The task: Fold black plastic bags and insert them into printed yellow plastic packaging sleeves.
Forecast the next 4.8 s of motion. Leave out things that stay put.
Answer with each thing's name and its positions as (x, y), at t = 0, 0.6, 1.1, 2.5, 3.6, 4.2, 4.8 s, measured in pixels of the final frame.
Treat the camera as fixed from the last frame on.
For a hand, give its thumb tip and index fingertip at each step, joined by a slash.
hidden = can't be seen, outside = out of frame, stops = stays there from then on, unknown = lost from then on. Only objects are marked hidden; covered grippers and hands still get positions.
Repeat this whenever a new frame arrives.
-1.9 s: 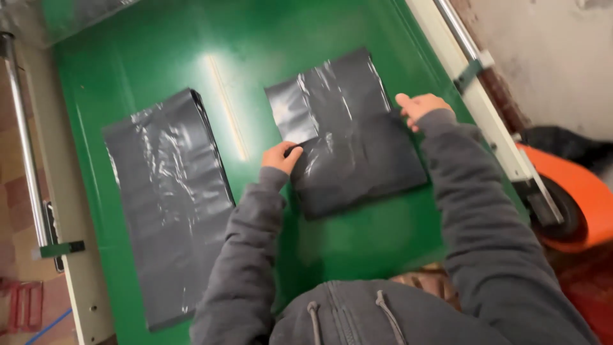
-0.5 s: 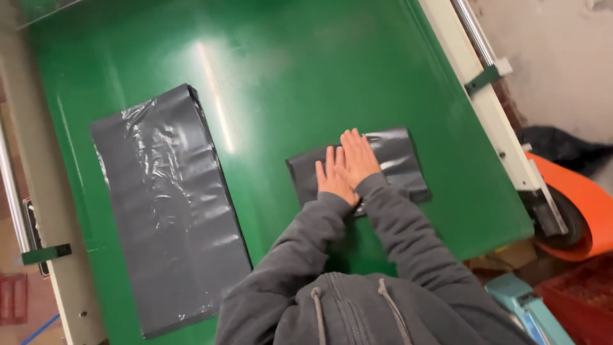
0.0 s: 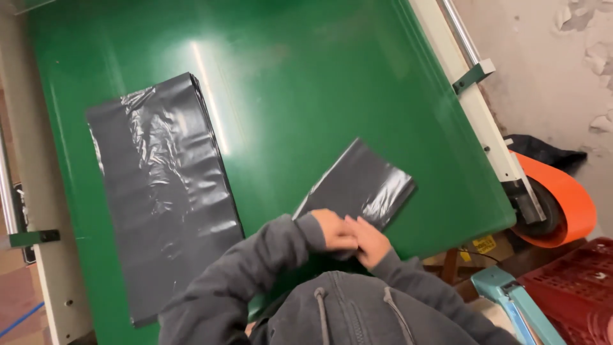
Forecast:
bundle of black plastic bags: (356, 194) (372, 190) stops
bundle of black plastic bags: (163, 195) (163, 195) (171, 202) (216, 198) (214, 239) (264, 232) (239, 252)
left hand: (352, 245)/(347, 241) (331, 196)/(316, 192) (229, 305)/(206, 277) (150, 230)/(147, 230) (187, 294)/(183, 284) (210, 236)/(202, 235) outside
right hand: (351, 246)/(343, 229) (394, 203)/(410, 209) (241, 250)/(241, 258) (199, 147)/(198, 137) (209, 288)/(194, 249) (289, 246)/(290, 252) (228, 255)/(230, 244)

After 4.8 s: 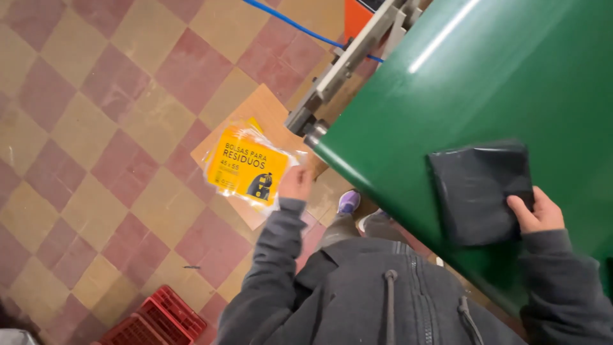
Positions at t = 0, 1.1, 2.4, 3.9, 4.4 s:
bundle of black plastic bags: (481, 194) (476, 218) (442, 232) (449, 216) (447, 206)
yellow printed packaging sleeve: (249, 168) (313, 137) (466, 130) (469, 114) (459, 118)
left hand: (310, 172)/(306, 170) (351, 164)/(349, 158) (474, 203)/(492, 191) (494, 168)/(498, 164) (413, 171)/(396, 162)
right hand: (509, 198)/(513, 189) (504, 223)/(502, 208) (460, 226)/(468, 203) (467, 189)/(470, 180) (487, 179)/(492, 176)

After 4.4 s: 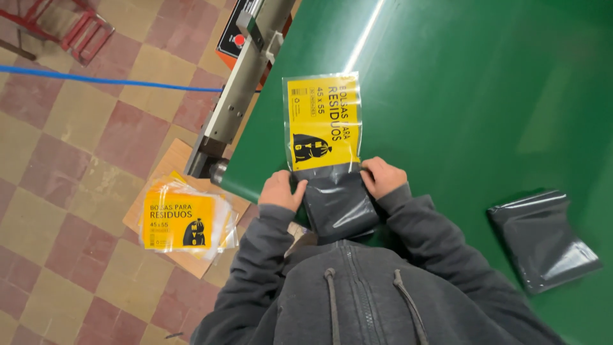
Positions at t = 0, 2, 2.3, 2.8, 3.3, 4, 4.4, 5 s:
bundle of black plastic bags: (543, 240) (518, 241) (512, 244) (540, 316) (475, 303) (472, 279) (462, 271) (572, 333)
yellow printed packaging sleeve: (324, 127) (349, 190) stops
yellow printed packaging sleeve: (180, 220) (170, 223) (271, 198) (501, 206) (491, 195) (499, 197) (482, 195) (541, 288)
left hand: (304, 181)/(288, 177) (179, 225)/(177, 220) (319, 219)/(320, 215) (471, 243)/(474, 231) (468, 235)/(466, 228) (449, 227)/(452, 214) (423, 217)/(417, 212) (469, 268)/(467, 260)
right hand: (362, 171)/(364, 167) (528, 243)/(560, 232) (518, 249)/(562, 241) (531, 323)/(540, 306) (460, 310)/(470, 300) (468, 266)/(477, 261) (487, 246)/(482, 249) (597, 313)/(582, 321)

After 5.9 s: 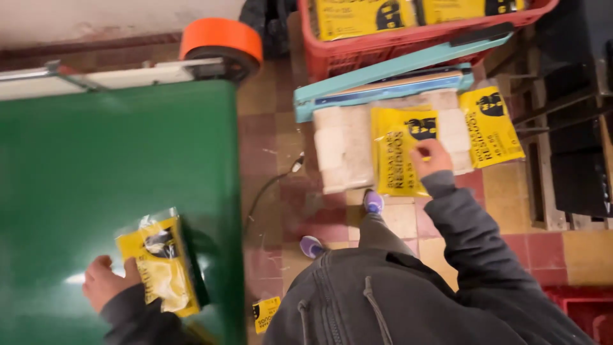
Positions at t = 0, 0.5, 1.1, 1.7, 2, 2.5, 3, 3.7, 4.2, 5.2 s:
yellow printed packaging sleeve: (161, 265) (164, 251) stops
yellow pack of trash bags: (404, 151) (409, 149) (478, 71) (374, 135) (367, 137) (361, 131) (369, 116) (366, 140) (369, 147) (372, 129)
yellow pack of trash bags: hidden (392, 150) (450, 140) (423, 142) (419, 140) (417, 137) (431, 109) stops
left hand: (140, 253)/(122, 255) (370, 128)/(362, 130) (408, 118)/(411, 112) (331, 115)/(329, 118) (326, 114)/(322, 117) (318, 110)/(314, 114) (362, 113)/(349, 101) (323, 127)/(323, 130) (328, 127)/(326, 129) (332, 109)/(330, 106)
right hand: (403, 153)/(409, 149) (419, 139)/(427, 132) (479, 124)/(482, 124) (446, 102)/(449, 105) (436, 96)/(441, 95) (439, 92)/(447, 88) (432, 93)/(442, 76) (382, 104)/(381, 109) (394, 110)/(387, 107) (391, 94)/(387, 92)

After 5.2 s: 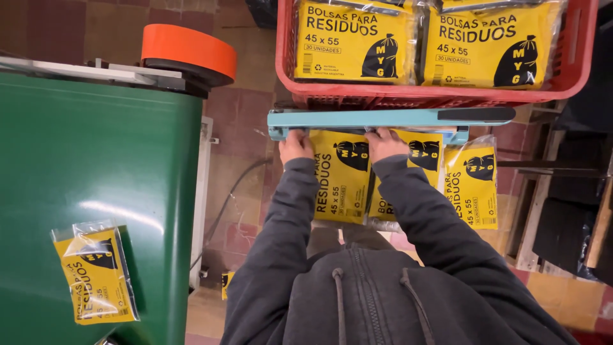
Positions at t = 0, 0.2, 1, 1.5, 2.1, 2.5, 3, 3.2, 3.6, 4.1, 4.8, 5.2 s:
light blue heat sealer arm: (391, 118) (391, 118) (391, 118) (391, 118) (383, 120) (371, 124) stops
left hand: (306, 137)/(305, 134) (301, 134)/(294, 138) (377, 143)/(370, 137) (414, 174)/(411, 149) (412, 183)/(413, 149) (413, 183)/(412, 150) (402, 216)/(410, 191) (394, 218)/(405, 213) (394, 225)/(402, 218) (397, 224)/(403, 220) (395, 223)/(402, 217) (338, 196)/(326, 178)
right hand: (371, 139)/(367, 135) (369, 134)/(363, 127) (437, 135)/(445, 133) (434, 128)/(446, 130) (417, 117)/(420, 109) (410, 121)/(413, 115) stops

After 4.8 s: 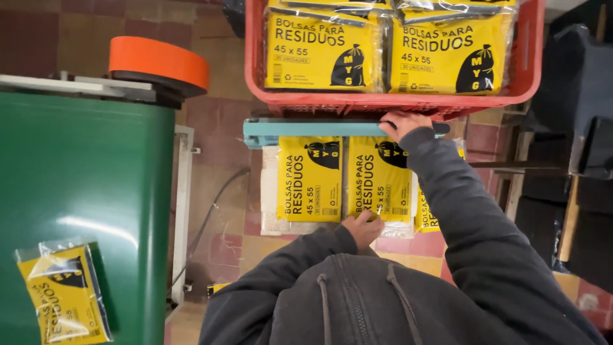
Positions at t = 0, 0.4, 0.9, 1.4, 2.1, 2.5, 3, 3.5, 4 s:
yellow pack of trash bags: (309, 178) (307, 186) (318, 175) (300, 190) (418, 57) hidden hidden hidden hidden
yellow pack of trash bags: (379, 179) (378, 184) (381, 181) (379, 199) (454, 61) (451, 47) (451, 54) stops
pair of yellow trash bag packs: (431, 201) (431, 201) (431, 201) (431, 201) (431, 201) (431, 201) (432, 188) (469, 203) (360, 227)
light blue heat sealer arm: (346, 128) (346, 131) (360, 129) stops
left hand: (375, 230)/(381, 224) (316, 205)/(303, 187) (299, 171)/(290, 169) (285, 194)/(281, 182) (423, 38)/outside (440, 74)/(437, 61) (404, 216)/(402, 198) (401, 224)/(399, 188) (333, 206)/(329, 193)
right hand: (379, 126)/(384, 120) (379, 129)/(384, 123) (389, 180)/(417, 168) (394, 209)/(389, 198) (492, 47)/(516, 24) (506, 72)/(524, 63) (433, 183)/(456, 174) (465, 205)/(479, 197) (394, 216)/(396, 197)

